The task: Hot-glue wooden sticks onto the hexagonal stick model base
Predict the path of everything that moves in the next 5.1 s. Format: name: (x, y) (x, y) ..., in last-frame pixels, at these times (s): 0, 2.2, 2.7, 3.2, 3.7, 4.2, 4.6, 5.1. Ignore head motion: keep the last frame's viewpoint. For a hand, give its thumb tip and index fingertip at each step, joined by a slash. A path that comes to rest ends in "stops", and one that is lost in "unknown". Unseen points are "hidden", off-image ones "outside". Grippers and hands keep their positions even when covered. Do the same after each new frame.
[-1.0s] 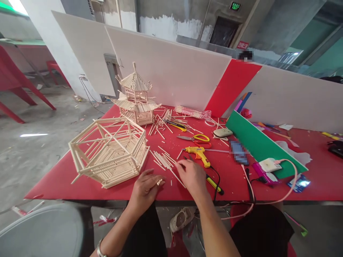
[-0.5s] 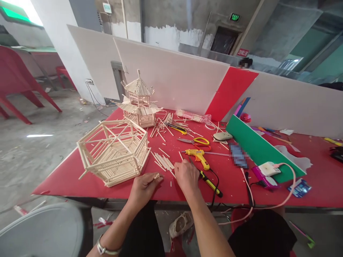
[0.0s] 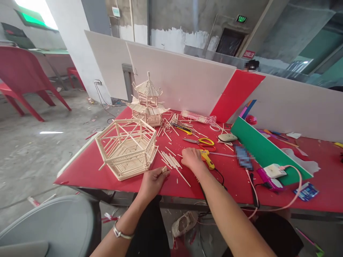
bundle of short wooden sticks: (164, 169) (178, 140) (174, 148) (167, 176) stops
single short wooden stick: hidden (190, 124) (190, 137) (174, 172) hidden hidden hidden hidden
left hand: (169, 173)/(168, 179) (181, 139)/(181, 142) (179, 148)/(179, 149) (172, 178)/(174, 176) (173, 181)/(176, 181) (170, 184)/(171, 188) (169, 183)/(170, 189) (164, 184)/(165, 166)
right hand: (178, 155)/(181, 151) (189, 123)/(190, 122) (194, 132)/(191, 134) (176, 174)/(171, 172) (169, 179)/(168, 174) (164, 180)/(163, 175) (164, 180)/(164, 178) (163, 180)/(163, 179)

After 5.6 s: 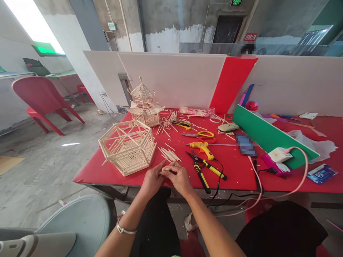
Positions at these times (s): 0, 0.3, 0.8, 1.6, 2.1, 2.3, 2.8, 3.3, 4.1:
bundle of short wooden sticks: (166, 168) (165, 169) (157, 168) (157, 167) (155, 167) (156, 169) (158, 157) (158, 161) (150, 181)
single short wooden stick: hidden hidden hidden hidden hidden hidden hidden (165, 155) (169, 181)
bunch of loose wooden sticks: (169, 154) (169, 154) (166, 151) (164, 127) (166, 129) stops
left hand: (164, 176)/(167, 161) (164, 176)/(170, 166) (160, 170)/(164, 171) (161, 167)/(164, 169) (160, 167)/(162, 173) (161, 169)/(164, 175) (161, 156)/(164, 165) (163, 161)/(165, 169) (165, 174)/(165, 178)
right hand: (162, 171)/(161, 170) (160, 171)/(160, 172) (164, 157)/(170, 150) (164, 130)/(166, 127) (161, 156)/(160, 158) (159, 167)/(155, 163) (162, 153)/(163, 155) (168, 150)/(167, 150) (171, 169)/(166, 173)

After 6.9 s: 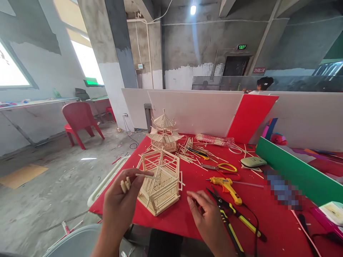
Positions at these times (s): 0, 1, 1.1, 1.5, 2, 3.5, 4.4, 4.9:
bundle of short wooden sticks: hidden (144, 209) (142, 211) (139, 220) (145, 234) (169, 220) (178, 215) (180, 215)
single short wooden stick: hidden (171, 205) (169, 204) (194, 215) (192, 214) (183, 219) (187, 208) (184, 206)
right hand: (191, 199)/(186, 194) (172, 213)/(167, 205) (172, 212)/(167, 205) (190, 226)/(178, 223) (190, 233)/(180, 217) (186, 222)/(185, 220) (189, 212)/(187, 204) (193, 208)/(191, 211)

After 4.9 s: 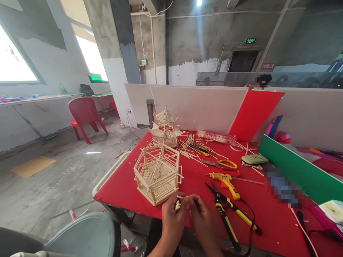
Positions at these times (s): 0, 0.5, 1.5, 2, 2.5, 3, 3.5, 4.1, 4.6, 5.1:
yellow hot glue gun: (225, 180) (225, 180) (228, 180) (202, 161) (197, 159) stops
bundle of short wooden sticks: (177, 205) (174, 205) (148, 151) (155, 153) (158, 154) (158, 154) (158, 155) (161, 156) stops
single short wooden stick: (182, 197) (188, 195) (159, 152) (163, 156) (166, 158) (167, 158) (166, 159) hidden hidden hidden
left hand: (188, 196)/(189, 202) (188, 197)/(187, 196) (164, 156)/(160, 161) (166, 160)/(165, 164) (167, 160)/(164, 165) (168, 160)/(165, 164) (168, 160)/(165, 165) (169, 161)/(167, 166) stops
right hand: (191, 199)/(188, 203) (195, 197)/(189, 195) (227, 184)/(230, 187) (195, 172)/(208, 164) (198, 169)/(203, 161) (199, 169)/(202, 160) (199, 169)/(202, 160) (203, 168)/(204, 160) stops

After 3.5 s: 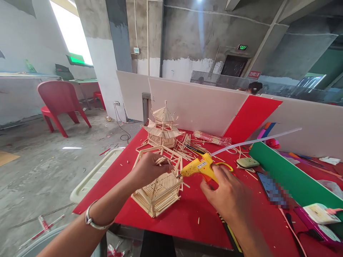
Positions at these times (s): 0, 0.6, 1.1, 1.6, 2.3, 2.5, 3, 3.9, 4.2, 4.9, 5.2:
yellow hot glue gun: (203, 165) (203, 165) (203, 165) (204, 165) (209, 167) stops
bundle of short wooden sticks: (161, 161) (164, 162) (165, 162) (166, 163) (172, 166) (173, 166) (175, 167) stops
left hand: (174, 167)/(170, 173) (175, 169)/(171, 174) (176, 169)/(172, 174) (176, 169)/(173, 174) (178, 170)/(176, 175) (180, 169)/(179, 175) (179, 169)/(180, 174) (182, 170)/(181, 175) stops
right hand: (208, 177)/(211, 167) (213, 177)/(214, 167) (213, 176)/(213, 167) (212, 176)/(213, 166) (213, 177)/(219, 167) stops

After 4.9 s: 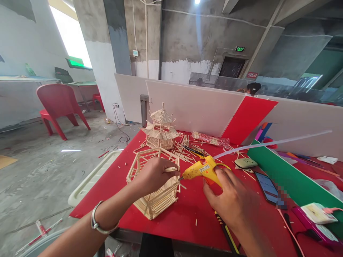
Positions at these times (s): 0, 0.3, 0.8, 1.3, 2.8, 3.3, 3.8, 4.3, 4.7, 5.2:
yellow hot glue gun: (206, 168) (207, 169) (207, 169) (206, 170) (206, 170) (206, 170) (207, 170) (213, 175) (209, 180) (219, 183)
right hand: (209, 180)/(214, 169) (209, 181)/(215, 170) (208, 181)/(214, 171) (206, 181)/(215, 173) (206, 180)/(215, 171) (206, 180)/(214, 171) (207, 179)/(215, 171) (213, 184)/(219, 178) (209, 184)/(215, 187) (189, 185)/(188, 179)

